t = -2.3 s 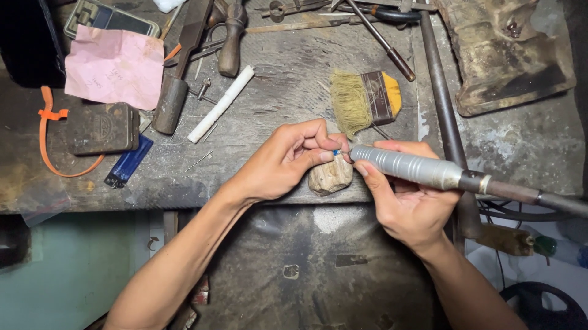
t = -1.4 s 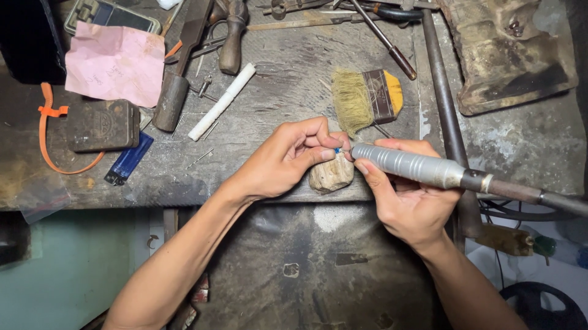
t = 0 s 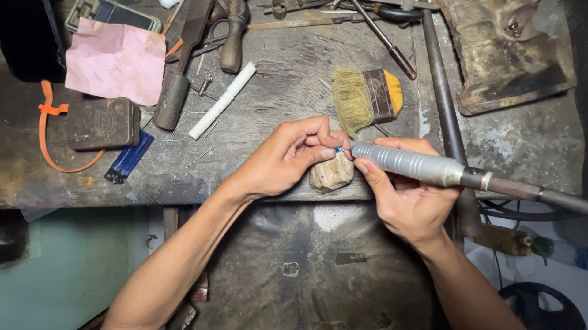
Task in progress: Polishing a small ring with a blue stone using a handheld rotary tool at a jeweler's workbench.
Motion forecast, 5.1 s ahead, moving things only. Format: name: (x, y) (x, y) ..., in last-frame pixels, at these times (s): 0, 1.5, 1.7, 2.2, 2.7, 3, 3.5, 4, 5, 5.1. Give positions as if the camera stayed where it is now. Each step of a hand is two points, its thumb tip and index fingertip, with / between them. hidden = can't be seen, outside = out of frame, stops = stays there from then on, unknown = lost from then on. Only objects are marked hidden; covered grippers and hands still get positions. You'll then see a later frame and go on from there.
silver ring with blue stone: (338, 149) (339, 148) (339, 150) (338, 148) (335, 145) (332, 144) (331, 140) (323, 135) stops
silver rotary tool handpiece: (411, 164) (406, 163) (413, 164) (434, 173) (440, 173) (433, 170) (436, 166) stops
left hand: (335, 149)/(324, 154) (334, 148)/(324, 152) (334, 150)/(325, 152) (333, 148)/(331, 149) (331, 149)/(324, 138) (333, 153)/(316, 138) (332, 151)/(338, 126) (320, 135)/(327, 128) (325, 143)/(325, 108) (324, 143)/(324, 110)
right hand: (362, 160)/(382, 146) (357, 159)/(378, 146) (364, 158)/(385, 147) (379, 165)/(404, 150) (393, 161)/(420, 145) (389, 157)/(414, 141) (391, 154)/(417, 138) (388, 154)/(413, 138) stops

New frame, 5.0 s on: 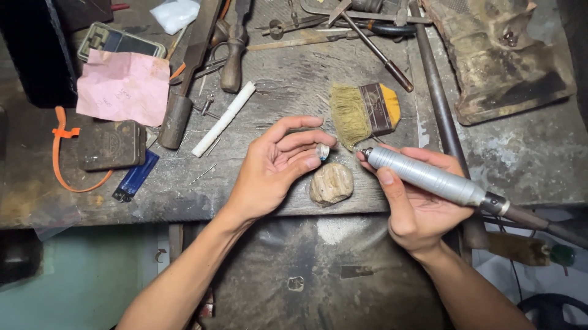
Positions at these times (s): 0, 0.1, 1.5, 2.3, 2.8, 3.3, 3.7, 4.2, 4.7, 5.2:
silver ring with blue stone: (322, 151) (323, 151) (322, 152) (309, 152) (309, 152) (309, 152) (309, 152) (332, 160) stops
silver rotary tool handpiece: (428, 177) (429, 177) (424, 170) (427, 168) (423, 182) (410, 185) (435, 173) (422, 168) (419, 180) (416, 178)
white wax stick: (224, 119) (224, 119) (224, 119) (224, 119) (296, 138) (321, 177) (264, 132) (245, 126) stops
left hand: (321, 158)/(320, 124) (321, 159)/(319, 126) (317, 157)/(324, 147) (259, 125)/(257, 105) (296, 153)/(295, 129) (324, 178)/(328, 157) (265, 137)/(265, 119) (323, 164)/(336, 142) (328, 165)/(338, 159) (329, 164)/(329, 170)
right hand: (382, 168)/(406, 152) (382, 168)/(407, 152) (381, 163)/(405, 149) (382, 160)/(404, 147) (383, 180)/(398, 157) (373, 185)/(387, 162) (401, 169)/(416, 150) (387, 164)/(393, 152) (381, 174)/(391, 160) (376, 173)/(388, 161)

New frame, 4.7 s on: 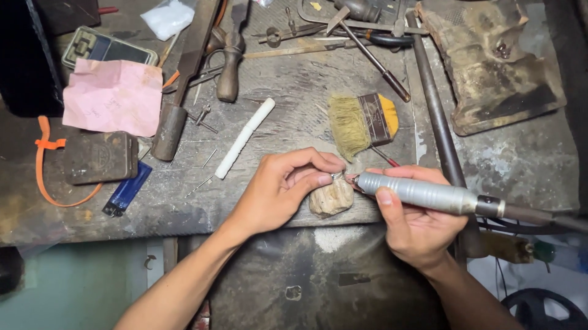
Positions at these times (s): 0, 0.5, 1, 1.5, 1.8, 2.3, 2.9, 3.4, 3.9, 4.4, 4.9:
left hand: (330, 179)/(340, 172) (331, 178)/(331, 183) (331, 178)/(337, 177) (331, 177)/(330, 183) (332, 176)/(338, 182) (333, 176)/(330, 185) (332, 175)/(324, 184) (330, 175)/(316, 185) (329, 176)/(318, 186) stops
right hand: (383, 187)/(392, 174) (378, 187)/(389, 174) (378, 186)/(390, 173) (377, 185)/(389, 174) (374, 186)/(387, 173) (374, 185)/(387, 171) (371, 185)/(385, 170) (370, 187)/(385, 170) (369, 186)/(383, 170) (374, 186)/(389, 171) (369, 186)/(385, 171)

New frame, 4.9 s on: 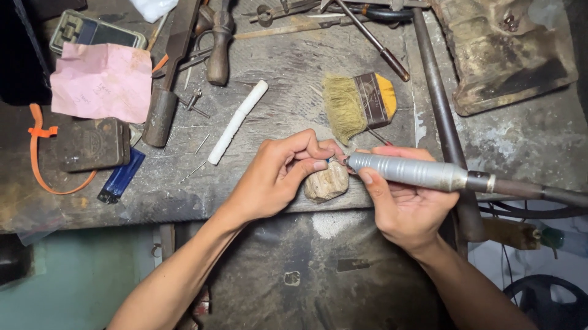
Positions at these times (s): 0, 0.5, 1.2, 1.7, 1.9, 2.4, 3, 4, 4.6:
silver rotary tool handpiece: (411, 171) (407, 174) (409, 173) (406, 171) (406, 171) (405, 173) (405, 173) (405, 171) (394, 170)
right hand: (364, 170)/(380, 154) (357, 173)/(376, 155) (364, 170)/(381, 155) (357, 169)/(373, 154) (356, 169)/(373, 155) (354, 170)/(372, 156) (355, 171)/(371, 154) (353, 170)/(367, 152) (345, 171)/(357, 153)

